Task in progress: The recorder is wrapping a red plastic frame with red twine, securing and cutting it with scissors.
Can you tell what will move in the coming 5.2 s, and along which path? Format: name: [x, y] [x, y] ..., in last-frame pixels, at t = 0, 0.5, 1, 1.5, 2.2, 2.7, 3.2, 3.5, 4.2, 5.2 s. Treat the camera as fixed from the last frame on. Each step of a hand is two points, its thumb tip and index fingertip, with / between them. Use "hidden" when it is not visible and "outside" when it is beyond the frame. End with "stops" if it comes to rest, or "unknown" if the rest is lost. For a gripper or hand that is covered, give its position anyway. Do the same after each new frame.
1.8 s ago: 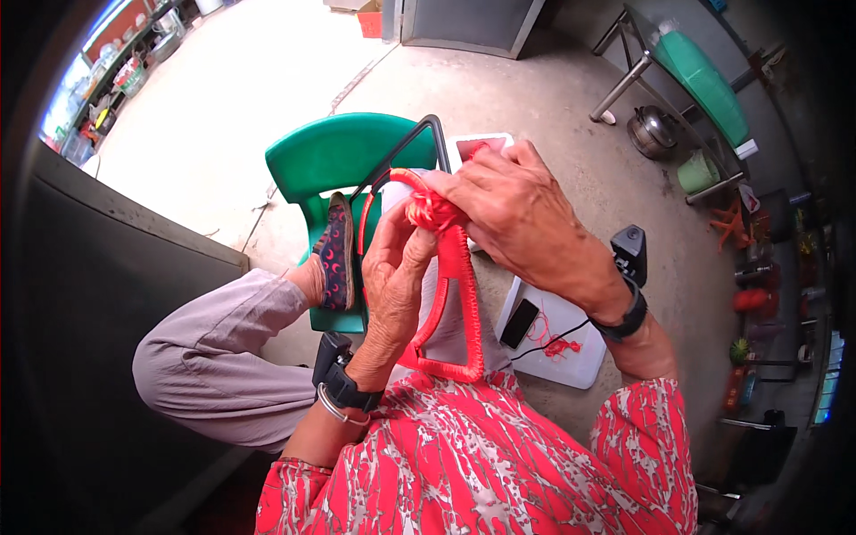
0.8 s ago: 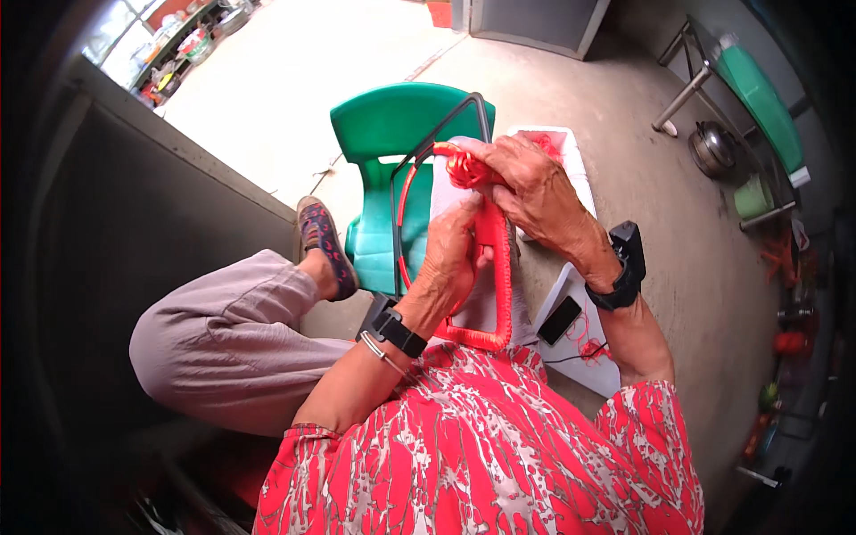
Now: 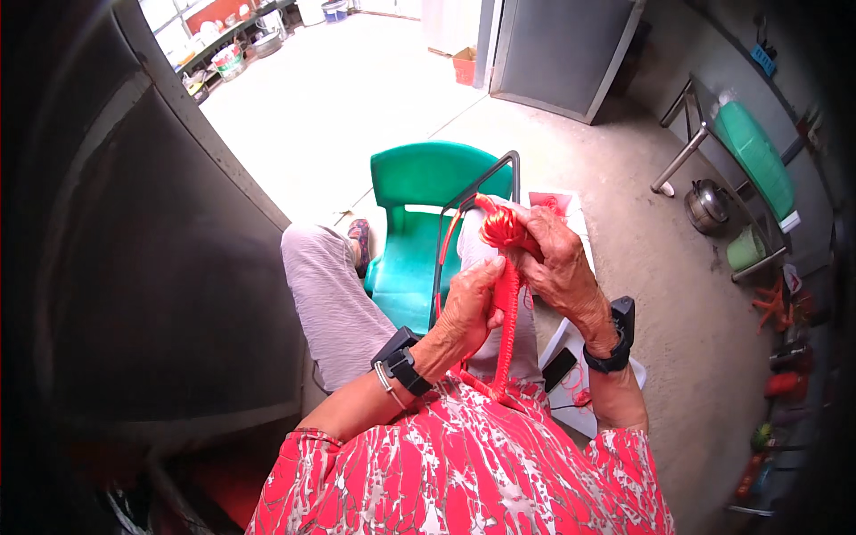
black frame partly wrapped in red twine: [506, 285] [497, 274] [523, 295] [516, 300] [516, 300] [516, 300] [516, 300] [506, 309] [509, 305] [510, 301]
tied bundle of red twine: [506, 227] [537, 215] [551, 205] [558, 234] [490, 239] [449, 232] [468, 250] [473, 262] [478, 258] [540, 264]
left hand: [496, 257]/[508, 268] [494, 252]/[509, 256] [520, 281]/[534, 293] [498, 282]/[489, 267] [467, 254]/[474, 246] [427, 249]/[441, 246] [453, 272]/[462, 269] [467, 289]/[468, 282] [488, 291]/[480, 284] [492, 283]/[509, 293]
right hand: [509, 249]/[510, 206] [525, 232]/[529, 200] [547, 227]/[550, 186] [558, 247]/[559, 216] [554, 287]/[548, 283] [558, 293]/[551, 294] [553, 290]/[538, 319] [518, 305]/[506, 305] [511, 301]/[509, 289] [551, 278]/[549, 259]

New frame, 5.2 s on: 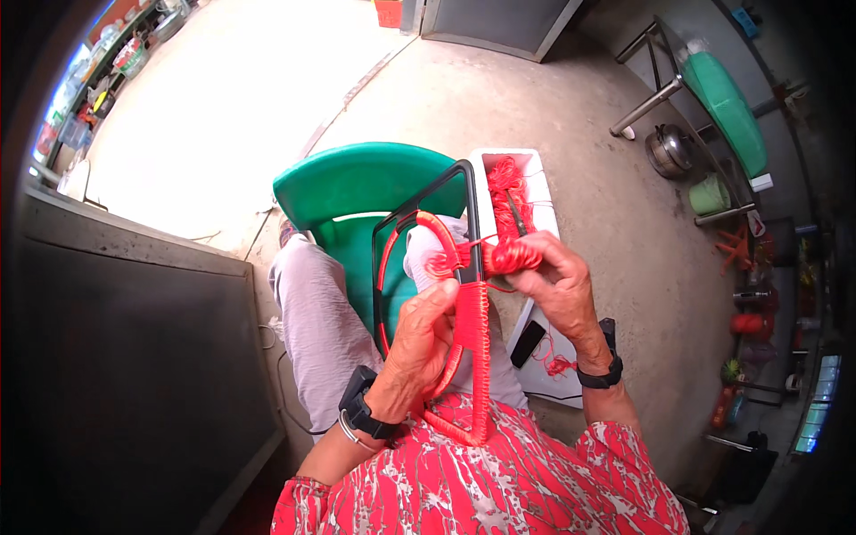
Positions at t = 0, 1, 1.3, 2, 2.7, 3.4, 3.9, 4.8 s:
tied bundle of red twine: [502, 257] [644, 291] [625, 302] [443, 312] [479, 236] [515, 312] [445, 281] [438, 269]
left hand: [448, 282]/[468, 287] [484, 279]/[496, 275] [486, 278]/[497, 275] [455, 284]/[482, 274] [463, 298]/[464, 278] [414, 255]/[441, 253] [437, 279]/[446, 275] [429, 264]/[430, 272]
right hand: [516, 273]/[512, 250] [621, 310]/[622, 290] [630, 294]/[625, 295] [402, 346]/[432, 351] [445, 256]/[438, 248] [516, 302]/[509, 293] [462, 287]/[462, 242] [465, 277]/[455, 242]

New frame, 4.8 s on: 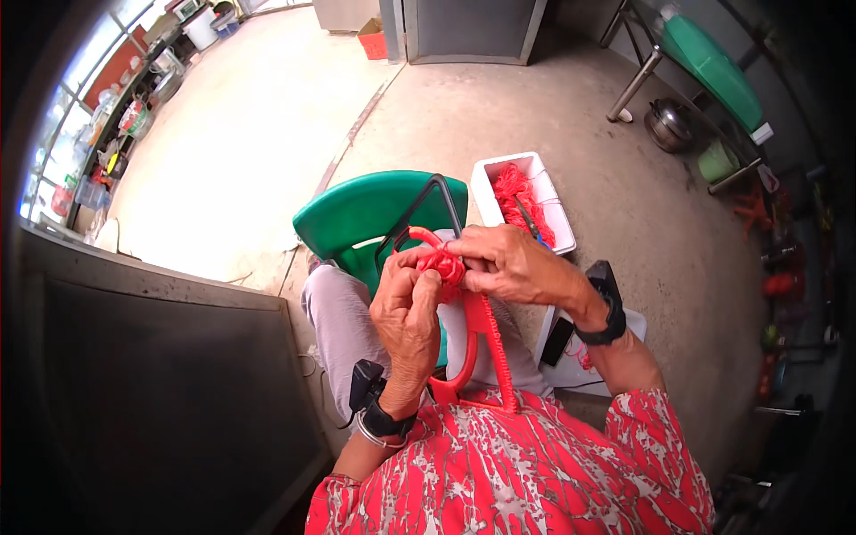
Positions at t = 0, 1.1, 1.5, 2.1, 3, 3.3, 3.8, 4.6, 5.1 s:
tied bundle of red twine: [441, 272] [492, 248] [559, 228] [603, 214] [595, 253] [600, 272] [598, 271] [512, 256] [526, 255]
left hand: [431, 268]/[434, 276] [440, 270]/[444, 275] [435, 261]/[448, 267] [449, 272]/[470, 263] [454, 262]/[487, 256] [472, 270]/[486, 271] [453, 278]/[482, 272] [453, 282]/[444, 275] [466, 282]/[457, 280]
right hand: [467, 275]/[453, 246] [517, 211]/[499, 200] [575, 175]/[544, 180] [613, 186]/[598, 189] [587, 242]/[596, 250] [602, 241]/[611, 259] [598, 246]/[611, 261] [483, 265]/[485, 249] [494, 270]/[497, 246]

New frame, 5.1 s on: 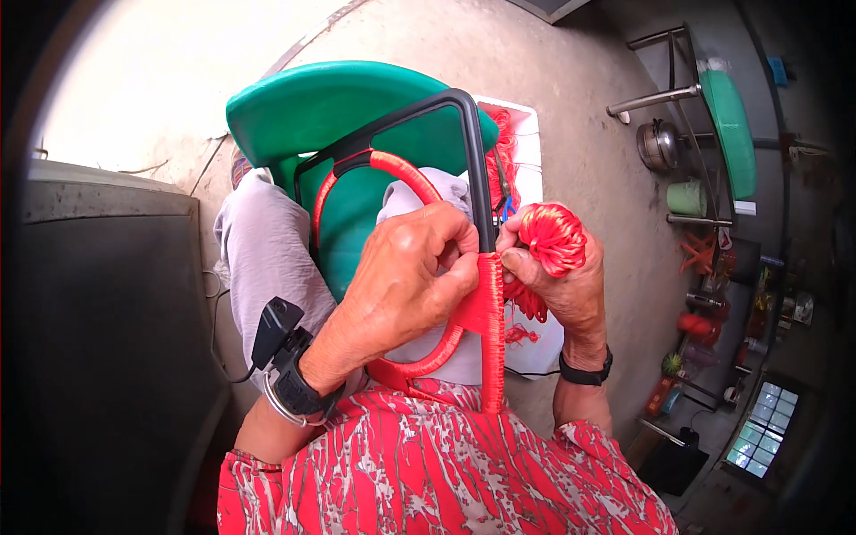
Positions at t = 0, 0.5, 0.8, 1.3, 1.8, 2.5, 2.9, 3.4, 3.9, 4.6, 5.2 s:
black frame partly wrapped in red twine: [480, 294] [481, 296] [484, 296] [484, 297] [487, 295] [489, 298] [490, 297] [480, 299] [488, 299] [483, 293] [454, 274]
tied bundle of red twine: [548, 250] [551, 252] [548, 248] [555, 242] [554, 241] [546, 234] [553, 239] [552, 239] [552, 239] [550, 236] [528, 303]
left hand: [467, 260]/[456, 254] [460, 260]/[451, 257] [466, 259]/[458, 248] [480, 255]/[474, 254] [470, 245]/[465, 239] [476, 249]/[466, 246] [468, 255]/[468, 242] [471, 258]/[460, 249] [467, 254]/[469, 244] [469, 248]/[463, 243] [418, 248]/[413, 260]

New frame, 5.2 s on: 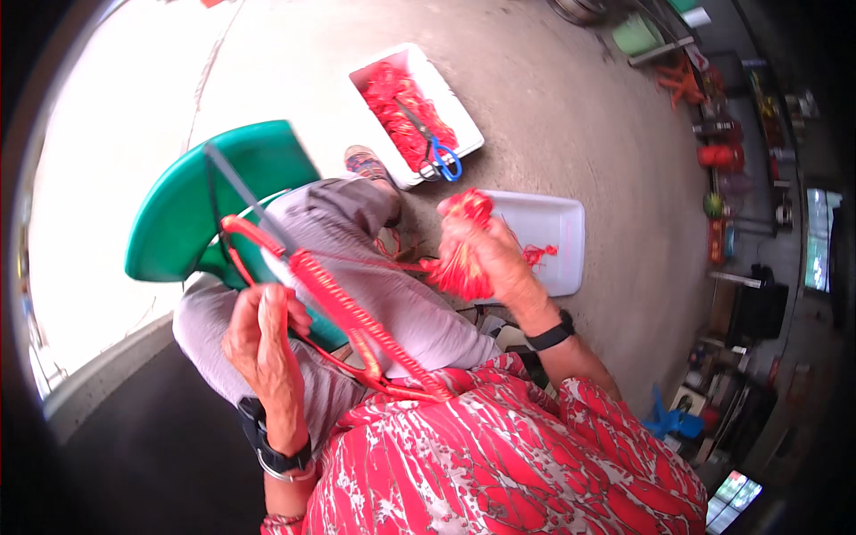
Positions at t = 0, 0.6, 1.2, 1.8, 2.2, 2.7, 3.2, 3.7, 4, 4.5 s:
black frame partly wrapped in red twine: [321, 288] [327, 259] [295, 280] [257, 293] [277, 326] [303, 324] [299, 325] [302, 320] [306, 316] [308, 312]
tied bundle of red twine: [464, 247] [415, 319] [386, 400] [261, 489] [227, 404] [238, 310] [248, 323] [246, 309] [247, 299] [249, 294]
wooden-handled hook tool: hidden [513, 236] [513, 236] [397, 253] [416, 251] [351, 201] [311, 186] [356, 200] [354, 201] [354, 209]
left hand: [272, 289]/[288, 294] [438, 369]/[342, 289] [408, 371]/[373, 309] outside/[355, 495] [234, 409]/[234, 373] [264, 310]/[253, 278] [259, 304]/[252, 277] [258, 291]/[251, 255] [257, 277]/[250, 250] [258, 268]/[250, 242]
right hand: [450, 222]/[443, 211] [388, 367]/[410, 238] [400, 220]/[395, 226] [403, 263]/[398, 275] [437, 259]/[426, 265] [373, 214]/[358, 187] [300, 196]/[280, 170] [335, 219]/[319, 190] [333, 226]/[322, 195] [339, 232]/[322, 203]

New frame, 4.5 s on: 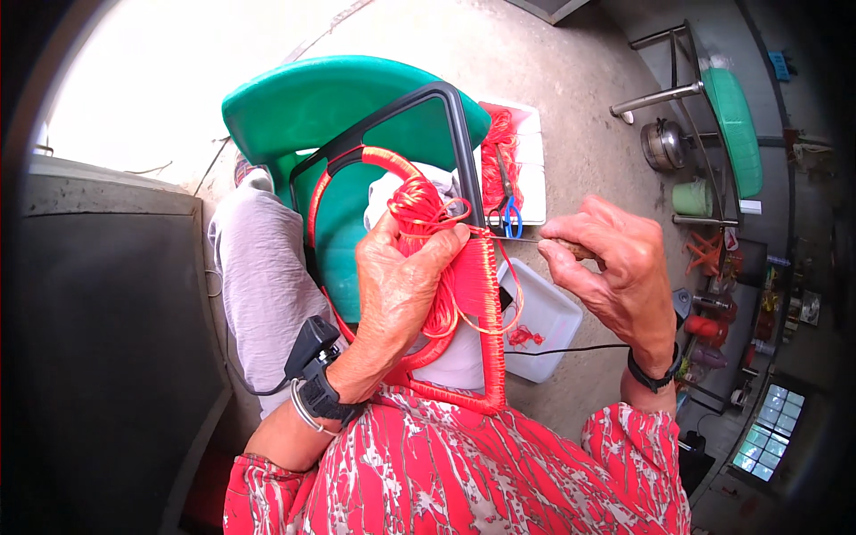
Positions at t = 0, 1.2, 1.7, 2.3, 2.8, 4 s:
black frame partly wrapped in red twine: [475, 276] [473, 276] [474, 277] [462, 276] [465, 293] [471, 301]
tied bundle of red twine: [428, 238] [426, 239] [430, 238] [421, 244] [425, 263] [428, 271]
wooden-handled hook tool: [554, 242] [537, 244] [532, 243] [525, 236] [520, 229] [522, 226]
left hand: [462, 229]/[450, 207] [460, 230]/[449, 208] [472, 235]/[458, 205] [455, 244]/[449, 227] [460, 264]/[452, 247] [473, 270]/[446, 241]
right hand: [554, 250]/[560, 234] [538, 252]/[564, 255] [539, 252]/[548, 244] [532, 234]/[538, 224] [526, 229]/[528, 211] [523, 230]/[520, 227]

